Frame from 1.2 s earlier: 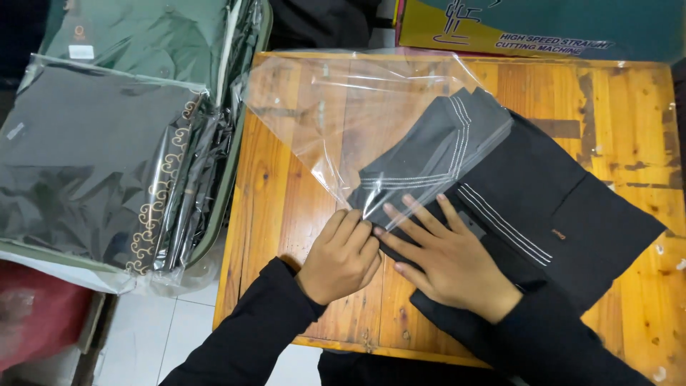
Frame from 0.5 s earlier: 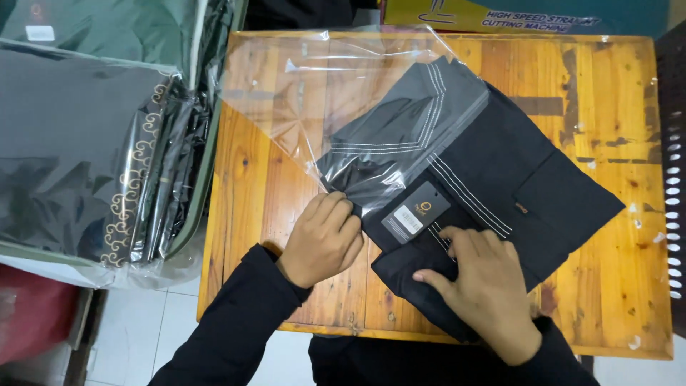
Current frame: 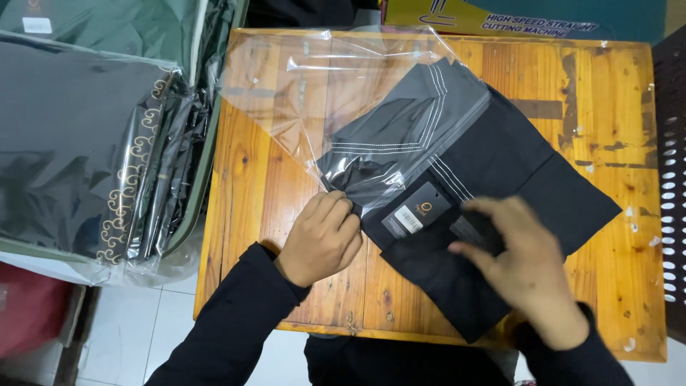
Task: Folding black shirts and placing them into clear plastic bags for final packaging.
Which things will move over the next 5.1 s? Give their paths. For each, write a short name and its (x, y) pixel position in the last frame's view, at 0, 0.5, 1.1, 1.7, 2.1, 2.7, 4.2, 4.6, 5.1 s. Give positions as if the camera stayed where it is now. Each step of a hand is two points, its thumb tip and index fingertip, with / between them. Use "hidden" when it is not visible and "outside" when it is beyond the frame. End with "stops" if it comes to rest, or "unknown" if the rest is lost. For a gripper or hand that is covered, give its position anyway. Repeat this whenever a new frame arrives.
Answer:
folded black shirt with white stitching: (463, 195) (465, 193) (454, 185) (418, 252) (408, 274) (412, 274) (415, 267) (423, 173) (422, 176)
clear plastic bag: (354, 113) (358, 108) (362, 108) (397, 128) (401, 135) (411, 147) (412, 144) (415, 90) (418, 94)
left hand: (360, 223)/(350, 225) (361, 224)/(354, 223) (352, 213)/(345, 221) (332, 238)/(341, 179) (305, 206)/(304, 191) (312, 227)/(309, 233) (336, 232)/(331, 199) (350, 197)/(334, 151) (334, 188)/(335, 177)
right hand: (454, 246)/(468, 203) (414, 290)/(418, 227) (381, 283)/(387, 216) (470, 260)/(479, 227) (513, 202)/(506, 202) (522, 226)/(512, 234) (515, 213)/(532, 166) (486, 178)/(498, 129) (520, 167)/(511, 143)

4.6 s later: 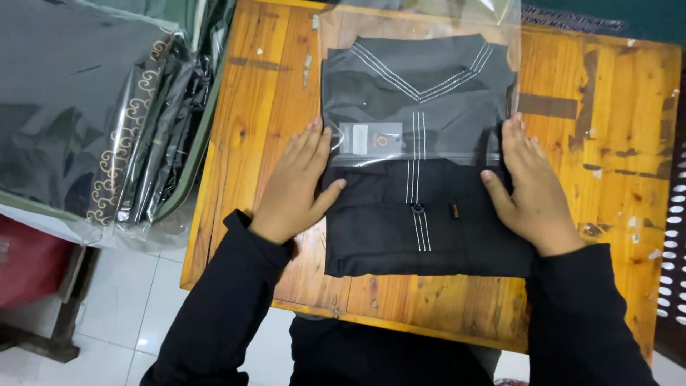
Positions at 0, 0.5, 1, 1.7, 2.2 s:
folded black shirt with white stitching: (420, 161) (418, 164) (415, 177) (409, 175) (396, 180)
clear plastic bag: (420, 73) (422, 77) (419, 83) (405, 101) (391, 106)
left hand: (343, 179)/(331, 130) (328, 168)/(330, 157) (333, 189)/(298, 143) (358, 245)/(338, 200) (326, 233)/(309, 189)
right hand: (485, 171)/(504, 122) (521, 163)/(513, 137) (459, 196)/(452, 163) (348, 187)/(328, 175) (381, 186)/(353, 179)

